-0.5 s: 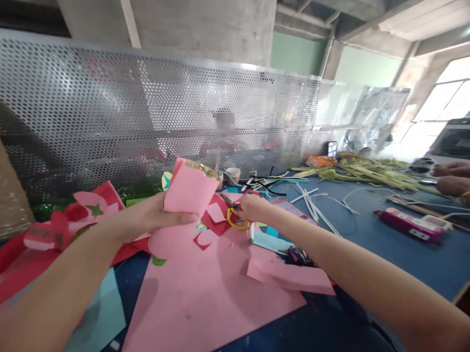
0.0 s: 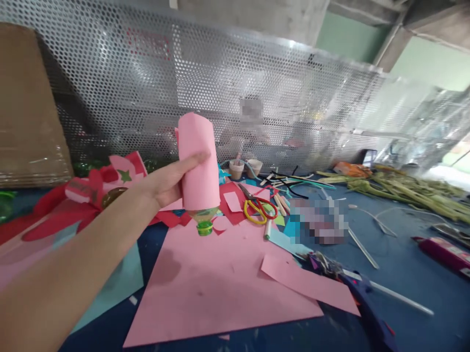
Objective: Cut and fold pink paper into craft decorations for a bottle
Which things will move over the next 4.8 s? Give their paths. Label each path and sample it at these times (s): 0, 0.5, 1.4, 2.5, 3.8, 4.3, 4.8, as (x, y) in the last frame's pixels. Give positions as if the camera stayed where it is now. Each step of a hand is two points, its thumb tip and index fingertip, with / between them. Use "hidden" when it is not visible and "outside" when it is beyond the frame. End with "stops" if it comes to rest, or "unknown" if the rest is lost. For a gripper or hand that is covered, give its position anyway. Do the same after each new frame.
bottle wrapped in pink paper: (198, 168) (209, 190) (233, 252) (230, 248) (238, 246) stops
left hand: (210, 157)/(212, 160) (230, 187)/(227, 185) (211, 267)/(221, 226) (219, 251)/(221, 224) (216, 237)/(223, 231) (212, 237)/(227, 235) (212, 243)/(226, 243)

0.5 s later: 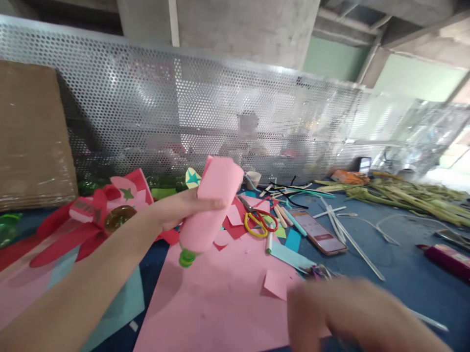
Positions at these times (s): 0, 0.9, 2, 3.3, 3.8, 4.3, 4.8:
bottle wrapped in pink paper: (211, 205) (236, 267) (233, 263) (241, 261) (238, 260) (241, 260) (251, 260)
left hand: (230, 202)/(228, 199) (214, 284)/(224, 240) (222, 267)/(223, 238) (219, 253)/(226, 246) (215, 253)/(229, 250) (215, 259)/(229, 258) (242, 263)/(244, 242)
right hand: (275, 314)/(282, 297) (261, 284)/(254, 257) (250, 252)/(251, 240) (265, 253)/(259, 249) (270, 255)/(253, 256) (278, 267)/(252, 262) (274, 255)/(268, 254)

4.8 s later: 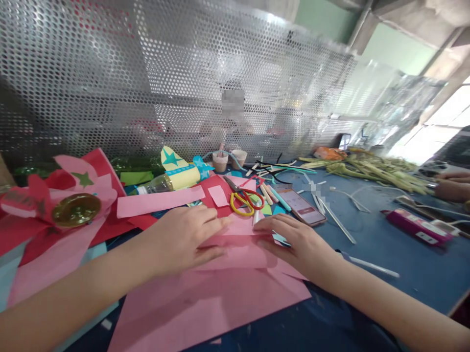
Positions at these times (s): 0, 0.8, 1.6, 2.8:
bottle wrapped in pink paper: (235, 244) (228, 242) (225, 240) (220, 233)
left hand: (226, 249)/(228, 226) (223, 242)/(229, 223) (206, 232)/(225, 229) (205, 242)/(212, 218)
right hand: (259, 237)/(254, 236) (245, 234)/(243, 229) (246, 231)/(237, 232) (338, 278)/(352, 286)

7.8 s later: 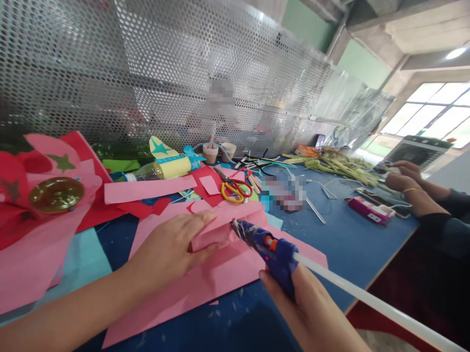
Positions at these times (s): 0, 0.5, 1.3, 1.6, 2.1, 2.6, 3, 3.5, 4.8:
blue hot glue gun: (272, 250) (284, 245) (286, 246) (288, 242) (305, 234) (307, 234) (305, 226) (300, 237) (297, 244)
left hand: (221, 246)/(215, 218) (221, 246)/(215, 218) (218, 243)/(214, 215) (217, 242)/(213, 216) (216, 241)/(213, 215) (216, 241)/(211, 215) (215, 241)/(213, 215) (213, 241)/(211, 216) (217, 243)/(212, 215)
right hand: (269, 273)/(261, 249) (280, 270)/(279, 262) (287, 267)/(280, 254) (285, 267)/(284, 243) (298, 257)/(305, 267) (299, 257)/(304, 265) (295, 247)/(309, 266) (295, 259)/(300, 268) (289, 272)/(284, 277)

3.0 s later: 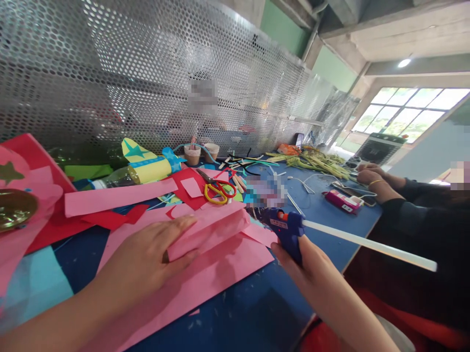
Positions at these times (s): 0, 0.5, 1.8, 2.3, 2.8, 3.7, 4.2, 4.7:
blue hot glue gun: (283, 224) (278, 235) (274, 243) (280, 266) (320, 231) (269, 250) (260, 264) (250, 275)
left hand: (195, 248)/(193, 221) (192, 249)/(191, 221) (196, 251)/(192, 221) (197, 251)/(194, 222) (191, 247)/(188, 221) (197, 249)/(192, 222) (195, 253)/(197, 226) (195, 256)/(198, 230)
right hand: (274, 246)/(287, 263) (274, 258)/(280, 266) (266, 273)/(264, 277) (263, 288)/(260, 266) (301, 255)/(297, 256) (257, 260)/(257, 261) (251, 275)/(249, 262) (238, 285)/(239, 288)

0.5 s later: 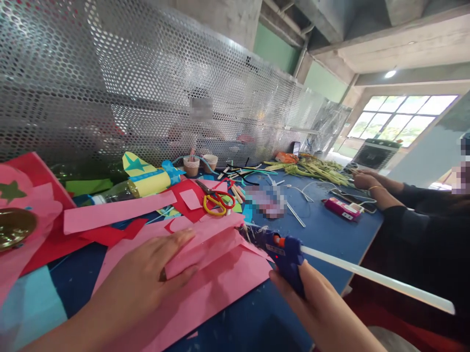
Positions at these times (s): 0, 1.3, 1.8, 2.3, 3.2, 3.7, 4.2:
blue hot glue gun: (279, 248) (275, 257) (282, 282) (320, 244) (270, 265) (261, 280) (251, 292)
left hand: (192, 265)/(192, 235) (196, 267)/(192, 235) (197, 268)/(194, 236) (191, 262)/(188, 235) (197, 265)/(192, 236) (195, 270)/(197, 240) (195, 273)/(198, 244)
right hand: (275, 273)/(282, 281) (267, 290)/(266, 295) (265, 307)/(262, 282) (302, 270)/(299, 271) (258, 277)/(258, 277) (252, 293)/(250, 279) (238, 305)/(240, 308)

